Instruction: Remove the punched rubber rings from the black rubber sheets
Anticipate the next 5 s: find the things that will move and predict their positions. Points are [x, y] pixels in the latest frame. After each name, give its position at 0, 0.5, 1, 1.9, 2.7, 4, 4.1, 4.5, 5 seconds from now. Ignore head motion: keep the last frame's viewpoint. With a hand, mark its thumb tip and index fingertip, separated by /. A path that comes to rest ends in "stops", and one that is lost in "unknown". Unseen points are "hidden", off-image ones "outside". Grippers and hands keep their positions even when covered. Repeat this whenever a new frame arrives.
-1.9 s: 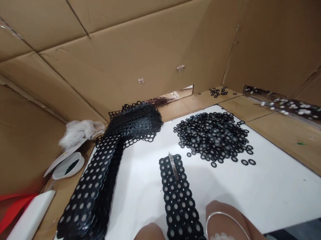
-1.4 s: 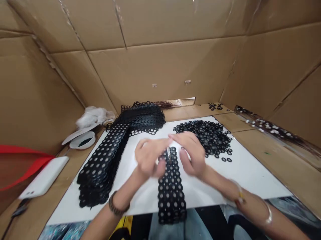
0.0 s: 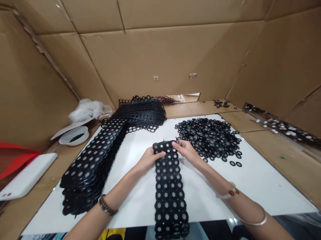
metal tweezers: [178, 141] [182, 141] [181, 144] [182, 144] [180, 145] [183, 148] [181, 145] [181, 150] [172, 163]
left hand: [168, 153]/[169, 150] [165, 152]/[166, 149] [166, 152]/[168, 149] [163, 148]/[165, 149] [164, 149]/[166, 150] [165, 153]/[167, 151] [165, 153]/[167, 150] [165, 152]/[166, 144] [165, 152]/[166, 142]
right hand: [172, 143]/[176, 150] [175, 140]/[176, 146] [172, 145]/[175, 149] [173, 144]/[173, 145] [171, 146]/[177, 151] [181, 139]/[178, 136] [183, 135]/[175, 139] [177, 144]/[173, 145] [168, 158]/[168, 163]

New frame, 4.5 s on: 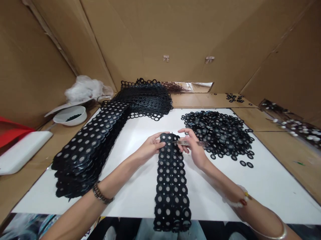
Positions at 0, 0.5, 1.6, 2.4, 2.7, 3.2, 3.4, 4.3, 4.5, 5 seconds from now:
black punched rubber sheet: [172, 180] [172, 179] [172, 178] [175, 179] [174, 179] [174, 181] [174, 179] [172, 173] [172, 176] [173, 182]
metal tweezers: [190, 143] [177, 156] [184, 147] [186, 147] [190, 144] [184, 156] [184, 156] [228, 107] [235, 99] [178, 149]
left hand: [169, 143]/[171, 134] [170, 142]/[171, 132] [173, 142]/[175, 138] [173, 145]/[176, 137] [176, 149]/[178, 142] [174, 144]/[173, 139] [174, 145]/[173, 139] [173, 147]/[171, 140] [171, 148]/[171, 141] [171, 145]/[171, 136]
right hand: [185, 135]/[179, 136] [173, 150]/[172, 155] [177, 144]/[178, 149] [180, 141]/[177, 142] [181, 140]/[181, 144] [175, 147]/[178, 151] [175, 147]/[178, 151] unknown

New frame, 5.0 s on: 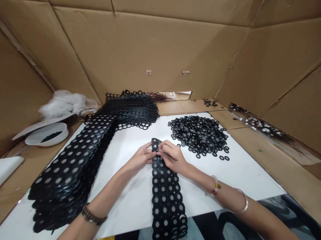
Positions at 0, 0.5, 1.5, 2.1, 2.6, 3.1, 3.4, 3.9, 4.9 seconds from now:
metal tweezers: [168, 155] [164, 157] [169, 157] [166, 161] [177, 145] [172, 155] [169, 158] [177, 147] [173, 158]
right hand: [159, 153]/[160, 157] [161, 151]/[161, 156] [161, 154]/[163, 158] [162, 153]/[160, 158] [167, 144]/[167, 149] [164, 150]/[166, 156] [164, 151]/[163, 156] [168, 145]/[167, 150] [165, 153]/[164, 159]

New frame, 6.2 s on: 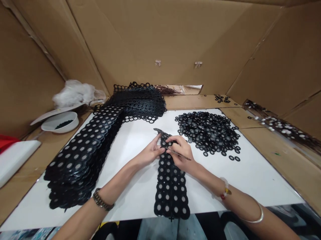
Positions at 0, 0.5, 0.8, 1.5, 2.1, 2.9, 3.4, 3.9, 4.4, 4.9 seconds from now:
black punched rubber sheet: [171, 172] [172, 171] [172, 171] [170, 170] [171, 168] [162, 161] [163, 163] stops
metal tweezers: [180, 155] [174, 158] [188, 141] [179, 154] [189, 139] [177, 154] [177, 156] [183, 144] [179, 151] [177, 154]
left hand: [167, 148]/[162, 133] [169, 150]/[163, 131] [169, 149]/[163, 131] [169, 149]/[163, 130] [168, 144]/[164, 137] [165, 143]/[162, 132] [168, 147]/[169, 136] stops
right hand: [170, 148]/[172, 154] [170, 148]/[168, 154] [177, 139]/[173, 143] [172, 147]/[174, 154] [180, 137]/[178, 141] [169, 150]/[167, 153] [170, 150]/[169, 155] [174, 141]/[174, 144] [169, 147]/[171, 152] [169, 148]/[170, 151]

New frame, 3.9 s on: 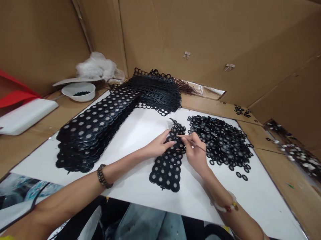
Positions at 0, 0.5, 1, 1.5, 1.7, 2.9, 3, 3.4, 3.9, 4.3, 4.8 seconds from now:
black punched rubber sheet: [170, 157] [168, 157] [168, 158] [169, 159] [169, 159] [172, 159] [172, 159] [172, 160] [175, 158] stops
metal tweezers: [194, 144] [189, 150] [186, 152] [186, 153] [184, 153] [186, 147] [185, 147] [185, 149] [194, 147] [190, 152] [188, 156]
left hand: [177, 142]/[179, 132] [174, 139]/[180, 134] [176, 140]/[181, 134] [177, 140]/[180, 133] [178, 141]/[182, 132] [178, 142]/[175, 137] [178, 144]/[174, 137] [176, 149]/[174, 146] [179, 145]/[175, 140] [180, 142]/[174, 137] [181, 143]/[178, 133]
right hand: [185, 138]/[184, 141] [179, 143]/[180, 148] [178, 143]/[178, 147] [178, 144]/[178, 149] [178, 144]/[177, 149] [182, 141]/[179, 144] [182, 142]/[179, 144] [181, 143]/[178, 146] [185, 140]/[185, 145] [182, 145]/[182, 151] [182, 146]/[181, 152]

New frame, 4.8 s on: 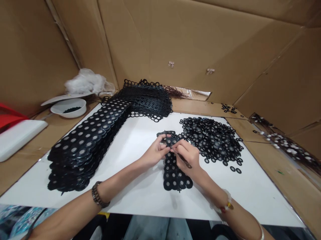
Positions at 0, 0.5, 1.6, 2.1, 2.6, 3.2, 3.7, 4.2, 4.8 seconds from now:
black punched rubber sheet: [173, 162] [176, 162] [175, 159] [176, 158] [173, 155] [176, 158] [174, 153] [176, 158] [175, 153]
metal tweezers: [183, 159] [186, 163] [181, 152] [195, 146] [183, 158] [184, 161] [189, 152] [179, 150] [193, 148]
left hand: [174, 147]/[172, 138] [177, 149]/[174, 139] [175, 151]/[172, 136] [175, 148]/[174, 145] [173, 146]/[175, 139] [177, 151]/[179, 143] [172, 144]/[174, 139] [177, 151]/[177, 144] [172, 144]/[173, 142]
right hand: [176, 149]/[176, 155] [179, 150]/[174, 156] [178, 146]/[175, 151] [186, 140]/[183, 145] [177, 149]/[174, 153] [179, 149]/[175, 154] [181, 145]/[180, 150] [176, 145]/[176, 151] [183, 143]/[181, 148]

